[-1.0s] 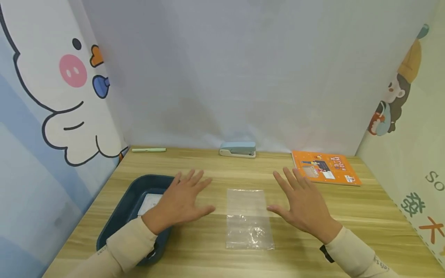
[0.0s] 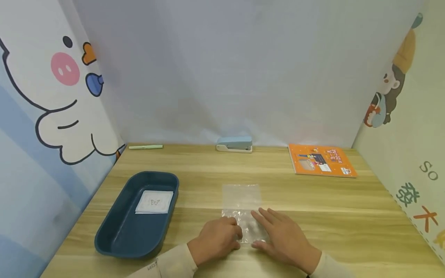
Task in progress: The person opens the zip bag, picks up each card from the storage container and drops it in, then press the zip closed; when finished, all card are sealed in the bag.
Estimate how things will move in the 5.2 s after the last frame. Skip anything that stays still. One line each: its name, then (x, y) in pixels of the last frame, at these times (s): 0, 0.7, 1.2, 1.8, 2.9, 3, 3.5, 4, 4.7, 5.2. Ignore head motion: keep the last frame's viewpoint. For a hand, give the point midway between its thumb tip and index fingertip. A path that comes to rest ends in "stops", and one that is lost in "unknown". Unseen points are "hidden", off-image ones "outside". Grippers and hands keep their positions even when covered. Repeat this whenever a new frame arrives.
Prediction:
clear plastic zip bag: (241, 214) (231, 204) (222, 211) (216, 214) (220, 210) (218, 210) (230, 207) (249, 203) (242, 200) (247, 192)
left hand: (236, 238) (228, 225) (238, 226) (241, 226) (232, 224) (232, 223) (228, 218) (250, 212) (233, 202) (239, 209)
right hand: (248, 222) (250, 222) (239, 219) (238, 215) (239, 217) (240, 218) (249, 218) (242, 218) (246, 207) (249, 203)

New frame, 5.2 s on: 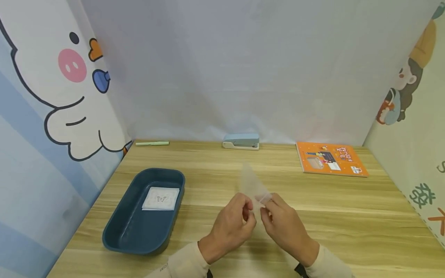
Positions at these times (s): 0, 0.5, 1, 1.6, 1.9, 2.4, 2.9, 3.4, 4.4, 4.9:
clear plastic zip bag: (254, 191) (255, 199) (243, 220) (262, 223) (267, 224) (267, 222) (269, 222) (266, 213) (268, 212) (268, 211)
left hand: (245, 208) (240, 199) (246, 212) (244, 210) (251, 211) (249, 209) (243, 213) (200, 202) (165, 197) (162, 201)
right hand: (256, 202) (254, 213) (242, 224) (244, 214) (244, 215) (247, 216) (252, 212) (256, 203) stops

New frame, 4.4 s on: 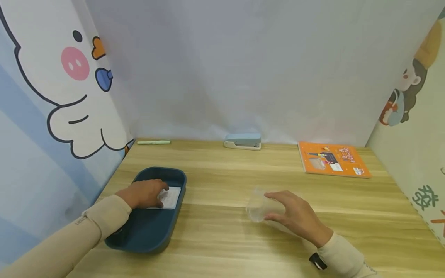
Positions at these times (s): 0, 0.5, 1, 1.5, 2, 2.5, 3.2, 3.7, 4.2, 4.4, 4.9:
white card with drawing: (165, 197) (165, 199) (166, 199) (164, 196) (160, 186) (185, 185) (216, 193) (229, 195) (235, 198) (238, 201) (240, 198)
left hand: (167, 195) (164, 200) (164, 199) (164, 195) (161, 184) (183, 185) (212, 193) (223, 195) (228, 199) (230, 200) (232, 198)
right hand: (260, 202) (260, 201) (262, 200) (261, 199) (259, 198) (258, 197) (256, 196) (254, 197) (251, 198) stops

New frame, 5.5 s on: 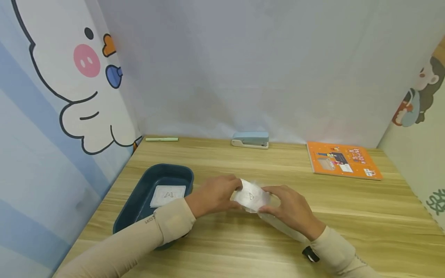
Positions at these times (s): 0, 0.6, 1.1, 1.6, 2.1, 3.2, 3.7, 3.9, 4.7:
white card with drawing: (252, 196) (262, 200) (267, 202) hidden hidden hidden hidden hidden hidden
left hand: (237, 197) (242, 204) (249, 210) (246, 211) (223, 201) (180, 191) (179, 192) (176, 193) (174, 196)

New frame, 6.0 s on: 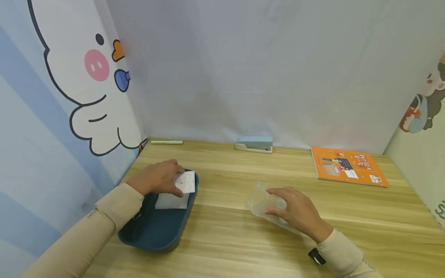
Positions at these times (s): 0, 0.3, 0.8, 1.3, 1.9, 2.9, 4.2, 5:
white card with drawing: (181, 182) (195, 186) (216, 186) (236, 195) (246, 199) (254, 195) hidden hidden
left hand: (184, 182) (195, 185) (215, 186) (230, 196) (238, 198) (238, 197) (217, 187) (183, 183)

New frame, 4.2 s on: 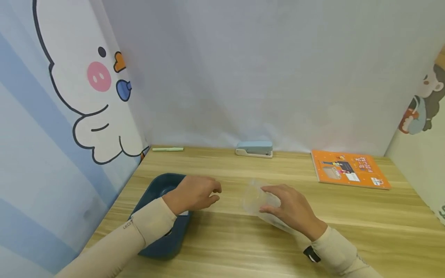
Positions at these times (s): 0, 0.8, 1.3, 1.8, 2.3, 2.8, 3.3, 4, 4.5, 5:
plain white card: (183, 212) (183, 212) (172, 206) (175, 205) (176, 204) (173, 199) (172, 198) (183, 185) (205, 188) (223, 193)
left hand: (218, 192) (184, 189) (181, 194) (177, 202) (175, 205) (175, 201) (174, 199) (187, 185) (207, 193) (223, 199)

